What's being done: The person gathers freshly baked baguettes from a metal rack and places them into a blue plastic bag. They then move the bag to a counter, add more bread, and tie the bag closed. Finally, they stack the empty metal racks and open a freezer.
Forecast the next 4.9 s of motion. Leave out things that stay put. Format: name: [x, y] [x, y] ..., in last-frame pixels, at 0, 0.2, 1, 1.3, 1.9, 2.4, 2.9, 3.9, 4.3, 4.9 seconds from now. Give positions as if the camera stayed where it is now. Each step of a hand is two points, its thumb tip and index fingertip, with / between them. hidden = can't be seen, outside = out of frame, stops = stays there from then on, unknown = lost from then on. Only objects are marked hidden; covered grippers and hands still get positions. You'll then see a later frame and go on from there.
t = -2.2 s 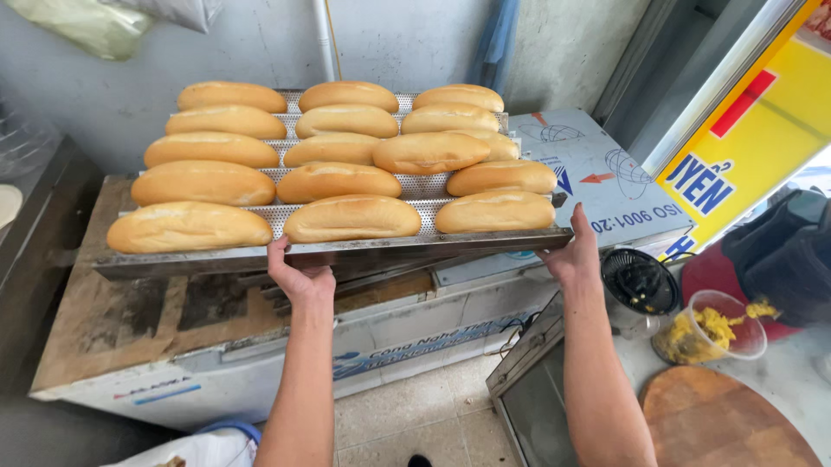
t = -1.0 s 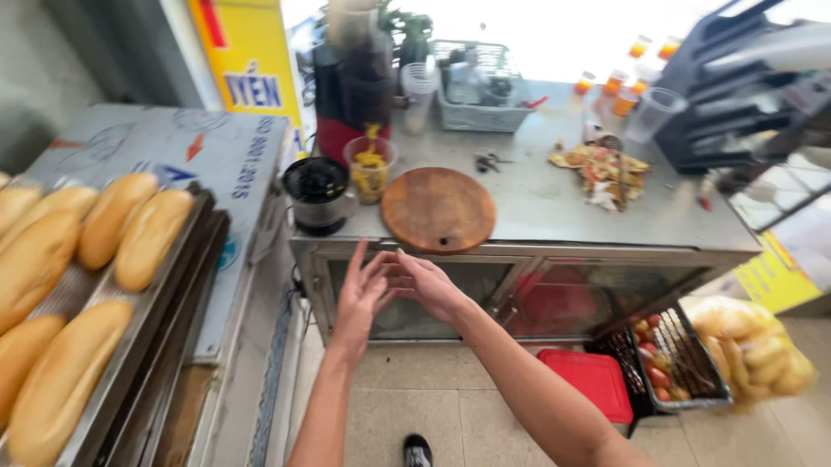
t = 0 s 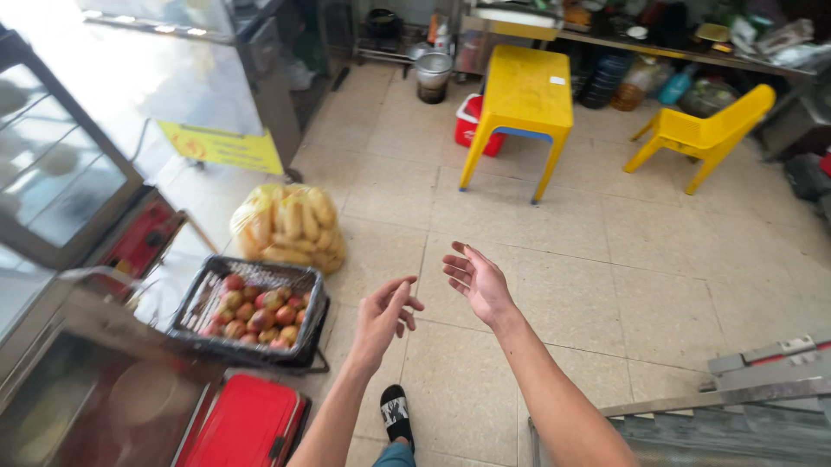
left hand: [405, 286]/[416, 280] [435, 202]/[450, 206] [645, 49]/[643, 57] [653, 20]/[649, 26] outside outside outside outside outside outside
right hand: [468, 250]/[454, 245] [537, 193]/[524, 189] [712, 88]/[703, 88] [731, 52]/[721, 54] [762, 2]/[751, 7] outside outside outside outside outside

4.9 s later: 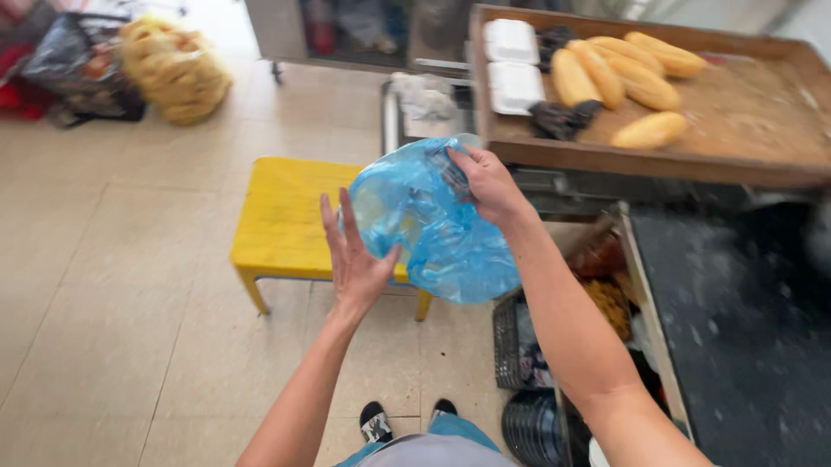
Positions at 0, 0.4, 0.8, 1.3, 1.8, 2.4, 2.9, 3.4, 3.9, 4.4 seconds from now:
blue plastic bag: [435, 221] [212, 176] [72, 177] outside outside outside outside outside outside outside
left hand: [399, 245]/[338, 189] [106, 177]/[124, 171] outside outside outside outside outside outside outside outside
right hand: [449, 149]/[439, 159] [240, 117]/[229, 82] [96, 201]/[102, 209] outside outside outside outside outside outside outside

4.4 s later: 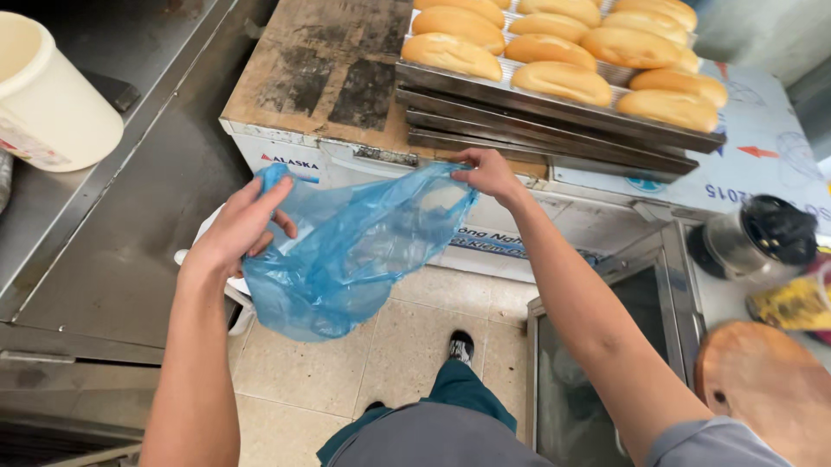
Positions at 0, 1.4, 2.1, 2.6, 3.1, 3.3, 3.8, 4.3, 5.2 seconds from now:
blue plastic bag: [351, 246] [382, 153] [306, 107] [243, 128] [203, 90] [266, 42] [363, 3] [376, 4] [367, 0]
pair of baguettes: [454, 43] [459, 21] outside [380, 45] outside outside outside stops
left hand: [288, 190]/[292, 198] [369, 17]/[344, 47] outside outside outside outside outside outside outside
right hand: [454, 176]/[453, 166] [469, 47]/[469, 30] [394, 100]/[371, 82] [322, 62]/[321, 30] [246, 30]/[248, 46] outside outside [464, 18]/outside [490, 0]/outside

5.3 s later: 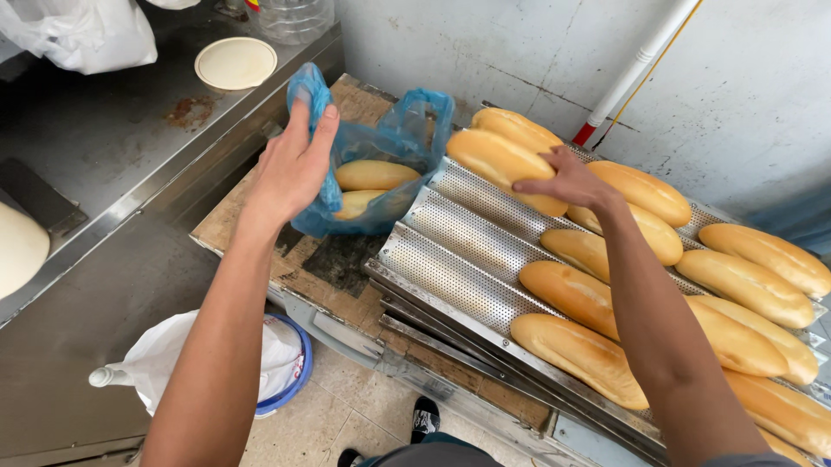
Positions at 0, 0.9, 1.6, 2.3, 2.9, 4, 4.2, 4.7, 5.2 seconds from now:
blue plastic bag: [364, 169] [357, 176] [345, 203] [330, 211] [330, 211] [330, 211] [330, 211] [323, 201] [323, 204]
pair of baguettes: [506, 166] [356, 182] [356, 182] [356, 182] [356, 182] hidden hidden hidden hidden
single baguette: [519, 130] [508, 129] [391, 182] hidden hidden hidden hidden hidden hidden
pair of baguettes: [579, 358] [579, 358] [579, 358] [588, 360] [600, 276] [316, 179] [240, 141] [202, 161] [259, 146]
pair of baguettes: [649, 318] [649, 318] [649, 318] [623, 359] [823, 410] [529, 235] [390, 208] [282, 165] [308, 185]
left hand: [329, 111]/[310, 87] [289, 133]/[302, 124] [326, 187]/[283, 145] [550, 360]/[549, 313] [592, 301]/[587, 251] [304, 213]/[294, 203] [228, 198]/[234, 176] [165, 229]/[191, 199] [237, 189]/[232, 170]
right hand: [516, 192]/[525, 166] [506, 157]/[538, 123] [418, 180]/[420, 152] [584, 323]/[618, 284] [758, 406]/[752, 348] [564, 239]/[530, 213] [438, 203]/[428, 205] [323, 172]/[345, 164] [338, 188]/[335, 159]

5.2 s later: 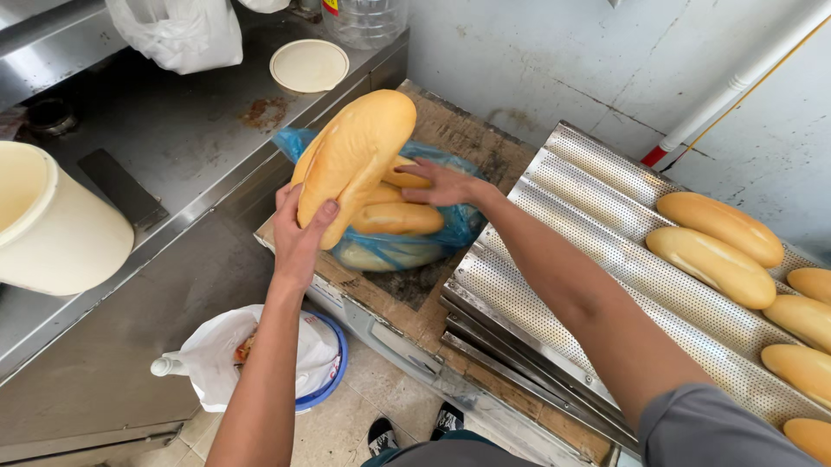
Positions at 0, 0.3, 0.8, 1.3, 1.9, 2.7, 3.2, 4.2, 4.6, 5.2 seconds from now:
blue plastic bag: [390, 214] [392, 214] [415, 200] [410, 210] [402, 203] [402, 203] [402, 203] [402, 203] [402, 203] [391, 209]
pair of baguettes: [351, 158] [368, 154] [446, 180] [444, 199] hidden hidden hidden hidden hidden hidden
pair of baguettes: [715, 248] [715, 248] [715, 248] [715, 248] [715, 248] [736, 246] [773, 252] [480, 127] [360, 140] [232, 96]
pair of baguettes: [805, 305] [805, 305] [805, 305] [805, 305] [805, 305] [830, 318] outside [696, 207] [484, 167] [427, 163]
left hand: [336, 204]/[324, 182] [364, 193]/[338, 177] [457, 193]/[424, 182] [324, 216]/[313, 203] [488, 180]/[480, 168] [705, 287]/[705, 236] [735, 275]/[708, 228] [463, 154]/[448, 137] [323, 148]/[362, 135] [192, 145]/[258, 104]
right hand: [409, 201]/[404, 169] [460, 206]/[469, 188] [525, 125]/[511, 124] [548, 127]/[545, 128] [649, 212]/[652, 190] outside outside [801, 235]/[727, 205] [532, 169]/[504, 175] [464, 158]/[456, 173]

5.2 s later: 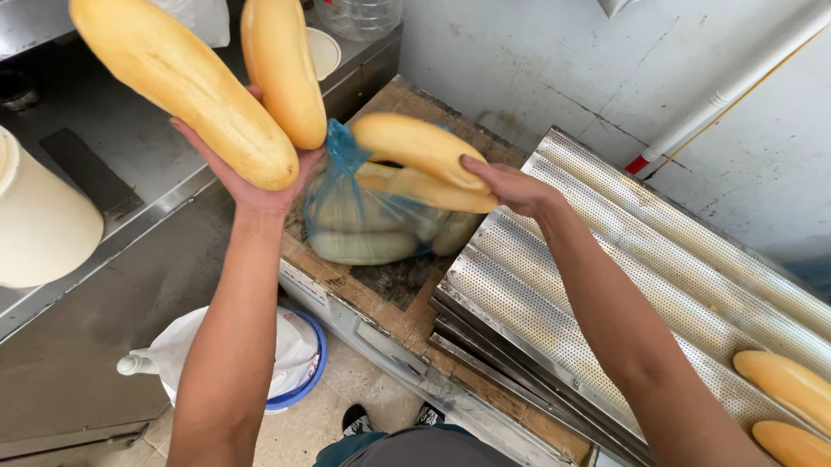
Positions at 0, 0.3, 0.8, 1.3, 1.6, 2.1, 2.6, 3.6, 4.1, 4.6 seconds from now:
blue plastic bag: [383, 208] [391, 202] [383, 199] [390, 203] [394, 192] [391, 191] [394, 193] [384, 199] [337, 182] [337, 182]
pair of baguettes: [231, 80] [253, 79] [290, 74] [469, 168] [459, 167] [436, 170] [436, 170] [436, 170] hidden hidden
pair of baguettes: [422, 162] [385, 178] [382, 190] hidden hidden hidden hidden hidden hidden hidden
left hand: [177, 131]/[252, 91] [175, 133]/[265, 94] [232, 104]/[276, 82] [442, 162]/[440, 181] [448, 201]/[431, 173] [400, 211]/[357, 211] [351, 106]/[354, 111] [326, 123]/[288, 138] [695, 323]/[693, 258] outside/[786, 437]
right hand: [462, 159]/[451, 173] [388, 185]/[402, 168] [446, 194]/[444, 154] [521, 187]/[515, 121] [533, 164]/[530, 121] [508, 139]/[495, 139] [501, 119]/[485, 120] [503, 146]/[498, 143] [745, 299]/[741, 270] [808, 429]/[826, 386]

